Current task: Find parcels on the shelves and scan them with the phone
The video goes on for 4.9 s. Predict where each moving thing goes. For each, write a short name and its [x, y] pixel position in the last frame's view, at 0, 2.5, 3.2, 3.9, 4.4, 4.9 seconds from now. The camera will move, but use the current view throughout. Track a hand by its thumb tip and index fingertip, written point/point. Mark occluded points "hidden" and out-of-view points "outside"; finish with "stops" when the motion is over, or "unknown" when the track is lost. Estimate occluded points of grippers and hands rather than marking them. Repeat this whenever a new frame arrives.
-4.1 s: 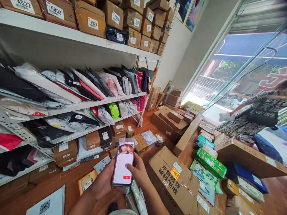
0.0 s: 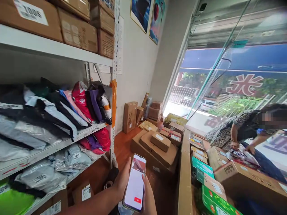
smartphone: [135, 182] hidden hidden [114, 118] [95, 104] [98, 104]
left hand: [131, 157]/[142, 168] [89, 96]/[88, 96] [75, 93]/[75, 94] [82, 94]/[80, 92] [74, 105]/[75, 101] [61, 118]/[69, 113]

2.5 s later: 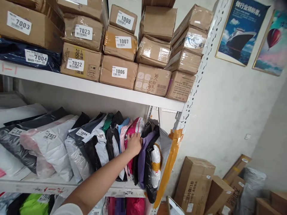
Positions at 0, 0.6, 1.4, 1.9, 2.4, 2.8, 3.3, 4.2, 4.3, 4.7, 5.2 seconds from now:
smartphone: hidden hidden outside [143, 153] [146, 154] [148, 157] [143, 184] [139, 179] [140, 175] [133, 168] [132, 167]
white and pink mailer bag: [134, 139] [135, 142] [135, 143] [130, 141] [129, 144] [133, 142] stops
large black mailer bag: [139, 152] [139, 152] [139, 152] [139, 152] [139, 152] [139, 152] [145, 133] [147, 132] [148, 133] [151, 132] [152, 133]
purple mailer bag: [144, 156] [144, 156] [144, 156] [144, 156] [144, 156] [144, 156] [146, 144] [145, 148] [146, 148] stops
left hand: [141, 139]/[140, 137] [130, 131]/[130, 132] [135, 134]/[135, 130] [123, 144]/[127, 138] [104, 157]/[115, 151] [127, 146]/[132, 147] [136, 142]/[137, 145] [145, 140]/[142, 141] [146, 140]/[142, 143] [142, 132]/[140, 138] [144, 135]/[147, 140]

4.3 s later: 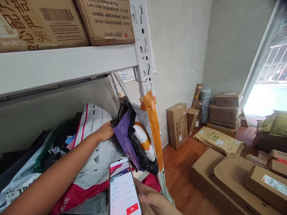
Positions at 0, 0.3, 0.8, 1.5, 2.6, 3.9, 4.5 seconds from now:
smartphone: [124, 191] [114, 183] [114, 183] [117, 182] [110, 187] outside outside
white and pink mailer bag: [92, 155] [92, 155] [92, 155] [92, 155] [89, 149] [85, 181] [86, 181]
large black mailer bag: [117, 121] [120, 118] [122, 118] [123, 116] [117, 117] stops
left hand: [121, 130]/[121, 134] [112, 123]/[115, 130] [116, 126]/[124, 128] [116, 127]/[124, 128] [115, 142]/[112, 127] [73, 174]/[53, 172] [73, 174]/[53, 172]
right hand: [141, 204]/[121, 179] [126, 192]/[114, 169] [130, 179]/[120, 164] [133, 176]/[116, 163] [134, 195]/[116, 171] [143, 202]/[122, 180] [149, 201]/[121, 190]

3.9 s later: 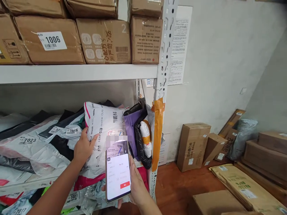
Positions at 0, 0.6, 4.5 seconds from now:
smartphone: [118, 170] [121, 171] [146, 187]
right hand: [131, 163]/[122, 152] [135, 162]/[120, 154] [152, 197]/[151, 173]

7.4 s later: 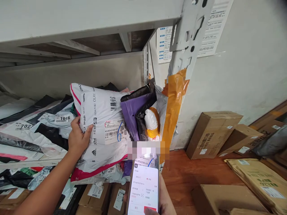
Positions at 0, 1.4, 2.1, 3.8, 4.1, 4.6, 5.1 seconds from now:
smartphone: hidden [147, 186] [151, 186] hidden [150, 172] [141, 159] [130, 145]
white and pink mailer bag: [100, 131] [100, 131] [98, 129] [88, 113] stops
large black mailer bag: [136, 94] [136, 94] [136, 94] [93, 115] [85, 111] stops
purple mailer bag: [131, 116] [131, 116] [131, 116] [131, 116] [131, 116] [140, 122] [148, 111]
left hand: [91, 124]/[79, 117] [91, 124]/[79, 117] [95, 122]/[83, 112] [113, 115]/[109, 118] [113, 121]/[120, 114] [136, 121]/[140, 121] [138, 131]/[144, 127]

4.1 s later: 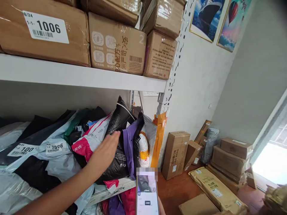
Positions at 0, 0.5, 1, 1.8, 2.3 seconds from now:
smartphone: [147, 196] [141, 183] [133, 168] [138, 163] [138, 162]
purple mailer bag: [130, 146] [134, 145] [140, 134] [142, 129] [142, 129]
left hand: [110, 147]/[115, 139] [129, 145]/[132, 145] [131, 154]/[136, 150] [136, 156]/[139, 157] [135, 156]/[137, 157]

